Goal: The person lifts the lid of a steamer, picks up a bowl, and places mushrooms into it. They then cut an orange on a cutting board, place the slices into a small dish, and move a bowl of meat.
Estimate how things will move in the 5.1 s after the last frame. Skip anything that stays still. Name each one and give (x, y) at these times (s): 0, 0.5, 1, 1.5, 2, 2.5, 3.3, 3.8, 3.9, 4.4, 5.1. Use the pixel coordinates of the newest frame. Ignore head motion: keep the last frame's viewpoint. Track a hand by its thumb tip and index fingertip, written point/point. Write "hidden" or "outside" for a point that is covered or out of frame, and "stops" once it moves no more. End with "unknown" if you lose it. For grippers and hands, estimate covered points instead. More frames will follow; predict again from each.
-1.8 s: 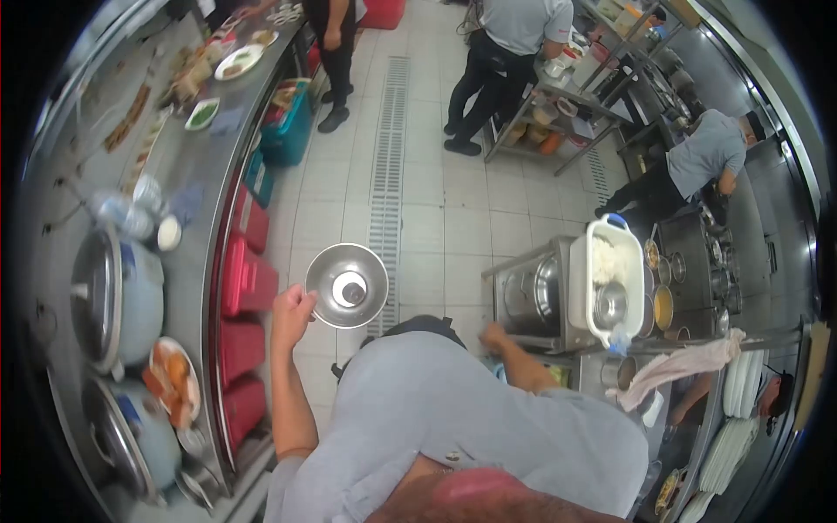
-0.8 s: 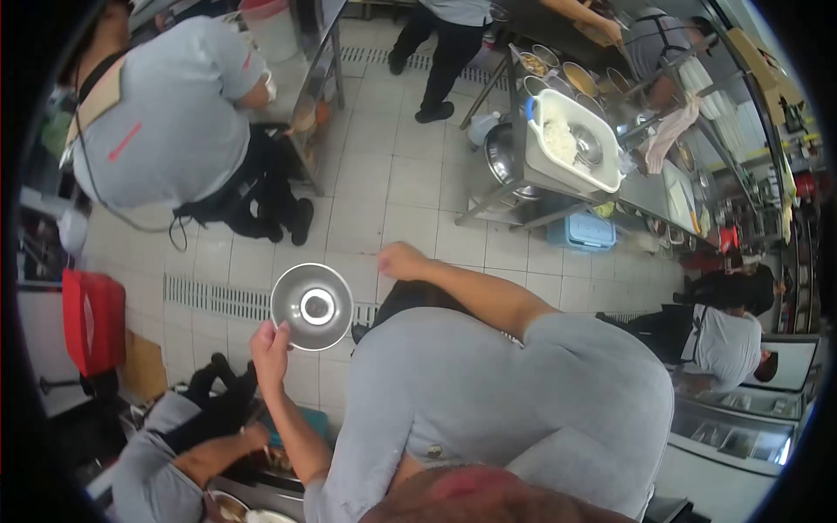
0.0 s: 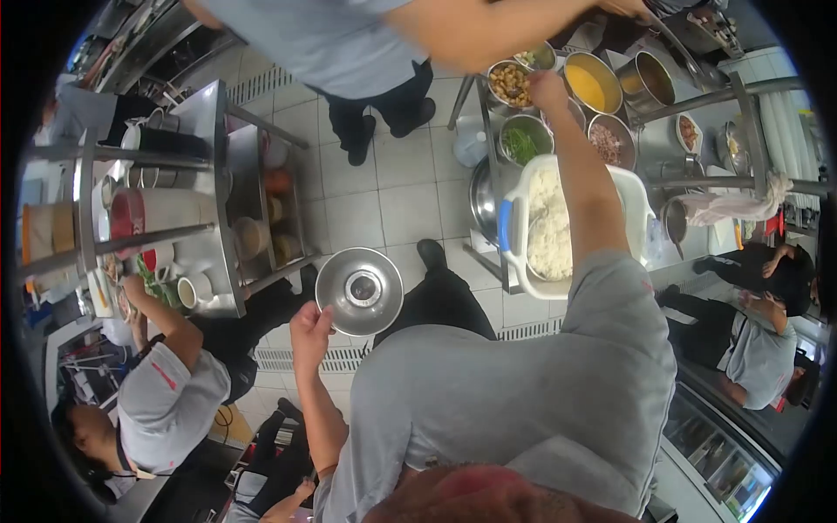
small steel bowl: (358, 292) (406, 226) (466, 141) (483, 131) (421, 196) (381, 242) (367, 301) (307, 449) (301, 460) (263, 472) (175, 432)
handful of mushroom pieces: hidden hidden hidden (485, 142) (420, 198) (385, 243) (375, 298) (313, 434) (307, 445) (240, 436) (183, 421)
left hand: (330, 306)/(327, 322) (368, 241)/(358, 257) (432, 148)/(422, 158) (453, 134)/(444, 144) (396, 207)/(393, 211) (365, 247)/(362, 260) (352, 304)/(354, 310) (313, 447)/(318, 447) (308, 456)/(314, 459) (275, 474)/(281, 476) (187, 437)/(192, 439)
right hand: (533, 83)/(529, 77) (525, 87)/(525, 84) (529, 82)/(529, 78) (517, 90)/(513, 85) (503, 96)/(508, 83) (519, 102)/(525, 97) (374, 298)/(367, 290) (305, 445)/(298, 438) (297, 461)/(290, 455) (246, 506)/(244, 502) (164, 416)/(164, 409)

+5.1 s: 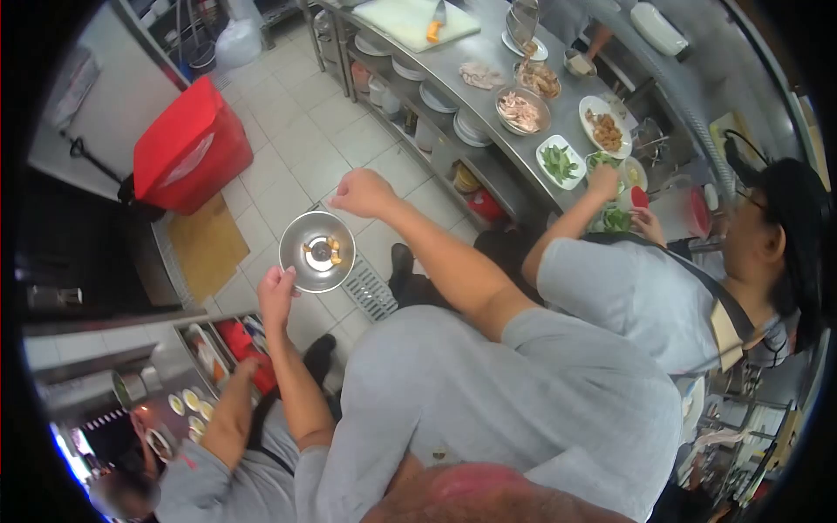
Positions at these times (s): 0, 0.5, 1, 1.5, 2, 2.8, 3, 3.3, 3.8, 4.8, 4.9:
small steel bowl: (316, 251) (330, 71) outside hidden hidden (499, 4) stops
handful of mushroom pieces: (330, 251) (341, 73) outside hidden hidden hidden hidden hidden hidden hidden hidden
crumpled pinkish cloth: (480, 75) (475, 42) (477, 52) (482, 53) (481, 61) (480, 74) stops
white plate of fried squares: (524, 46) (524, 46) (524, 46) (524, 46) (518, 44) (496, 25) (457, 22) (342, 60) (160, 281) (163, 354) (161, 354)
left hand: (292, 271)/(292, 284) (301, 91)/(297, 100) outside (474, 5)/(476, 9) outside outside outside (382, 11)/(384, 20) (294, 80)/(298, 90) (244, 98)/(254, 107) (258, 89)/(267, 98)
right hand: (333, 207)/(345, 200) (462, 61)/(474, 54) (471, 64)/(471, 66) (470, 54)/(477, 58) (512, 42)/(508, 45) (482, 32)/(493, 37) (438, 33)/(452, 39) (319, 74)/(328, 86) (164, 267)/(162, 279) (173, 329)/(174, 322) (188, 306)/(189, 301)

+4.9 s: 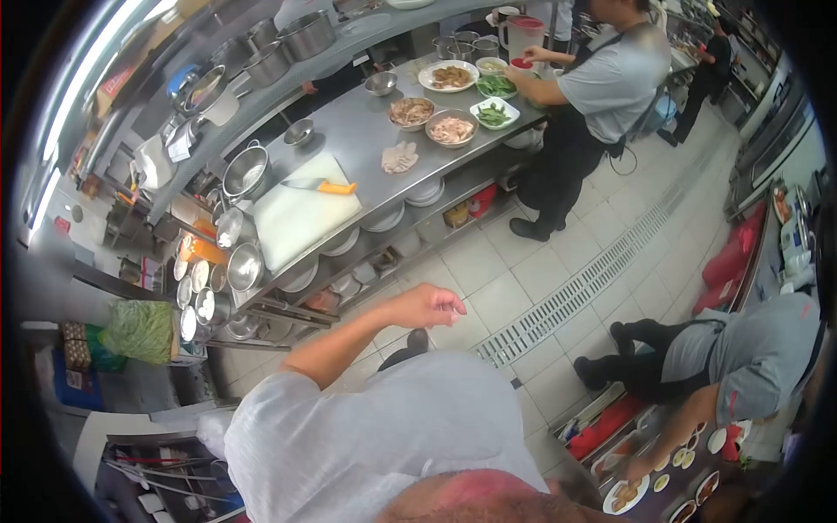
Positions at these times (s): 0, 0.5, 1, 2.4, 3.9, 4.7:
white paper order ticket: hidden hidden hidden hidden (206, 48) (158, 82)
left hand: (457, 320)/(462, 314) (393, 262)/(405, 266) (435, 252)/(435, 260) unknown
right hand: (577, 475)/(570, 475) (515, 336)/(515, 320) (410, 259)/(419, 235) unknown

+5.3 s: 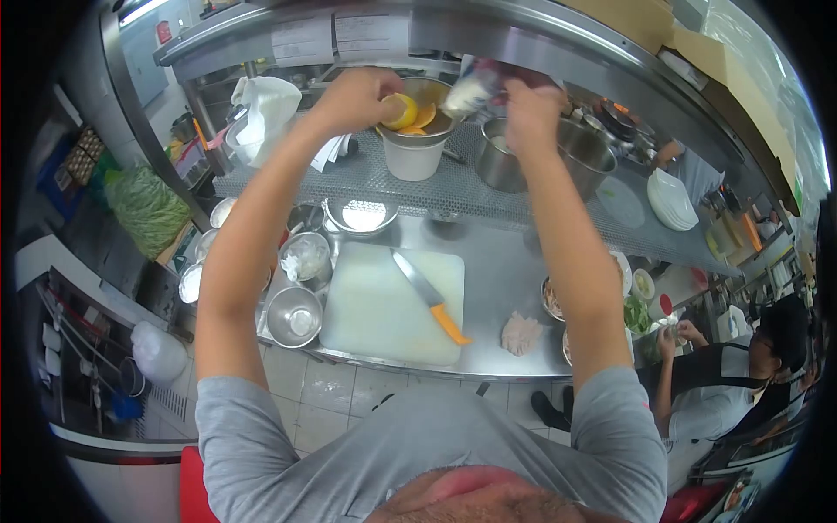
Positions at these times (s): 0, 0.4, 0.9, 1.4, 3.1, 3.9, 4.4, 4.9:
plastic zip bag with blue seal: (473, 90) (552, 141) (543, 144) (526, 113) hidden hidden hidden hidden
orange wedge: hidden hidden (428, 80) (343, 191) hidden (362, 337) (368, 315) (364, 318)
left hand: (398, 108)/(396, 88) (432, 128)/(425, 106) (417, 69)/(419, 73) (348, 192)/(347, 186) unknown
right hand: (500, 75)/(497, 70) (579, 125)/(571, 128) (570, 126)/(561, 127) (551, 102)/(543, 105) unknown

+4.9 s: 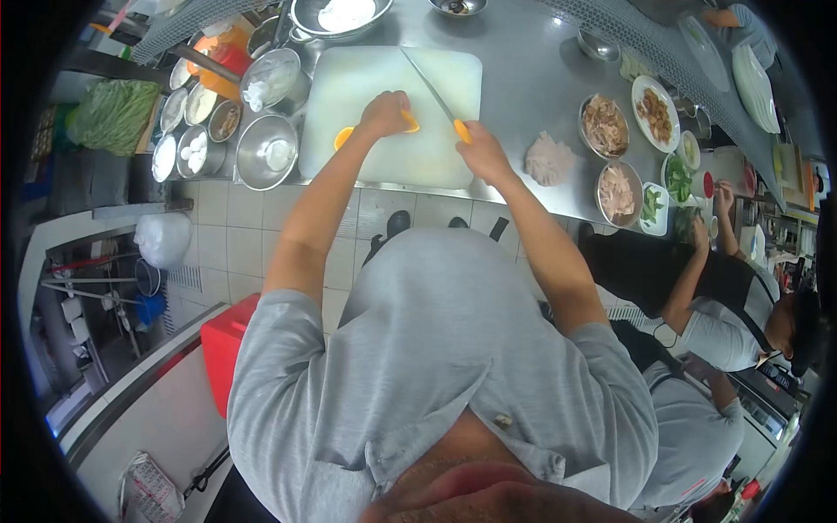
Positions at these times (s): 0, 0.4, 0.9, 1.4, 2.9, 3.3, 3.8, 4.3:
knife with orange handle: (452, 119) (468, 141) (469, 155) (478, 162) (457, 158) (455, 155) (455, 153) (450, 148)
left hand: (407, 125)/(402, 109) (400, 124)/(401, 111) (409, 116)/(401, 108) (425, 110)/(418, 102) (414, 113)/(407, 102) stops
right hand: (461, 143)/(467, 128) (472, 162)/(475, 159) (475, 176)/(478, 170) (482, 178)/(489, 162) (466, 179)/(463, 144) (464, 175)/(461, 140) (466, 174)/(462, 139) (459, 168)/(455, 134)

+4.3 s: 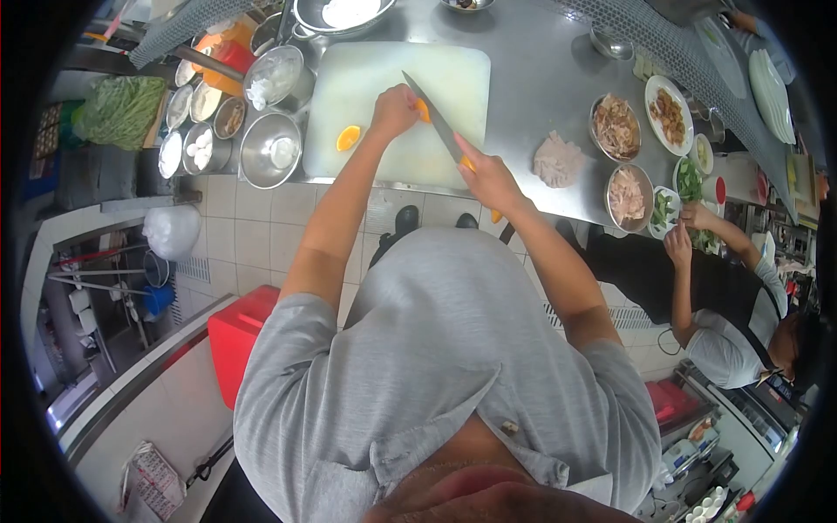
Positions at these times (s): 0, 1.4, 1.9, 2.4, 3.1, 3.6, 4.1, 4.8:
orange wedge: (348, 137) (348, 136) (363, 140) stops
knife with orange handle: (454, 149) (446, 151) (421, 167) (422, 168) (412, 173) stops
left hand: (419, 112)/(411, 101) (351, 140)/(340, 111) (368, 145)/(359, 125) (373, 144)/(368, 117) (372, 141)/(361, 126) stops
right hand: (463, 169)/(460, 134) (457, 177)/(453, 140) (441, 192)/(429, 159) (439, 192)/(431, 157) (433, 201)/(424, 164) stops

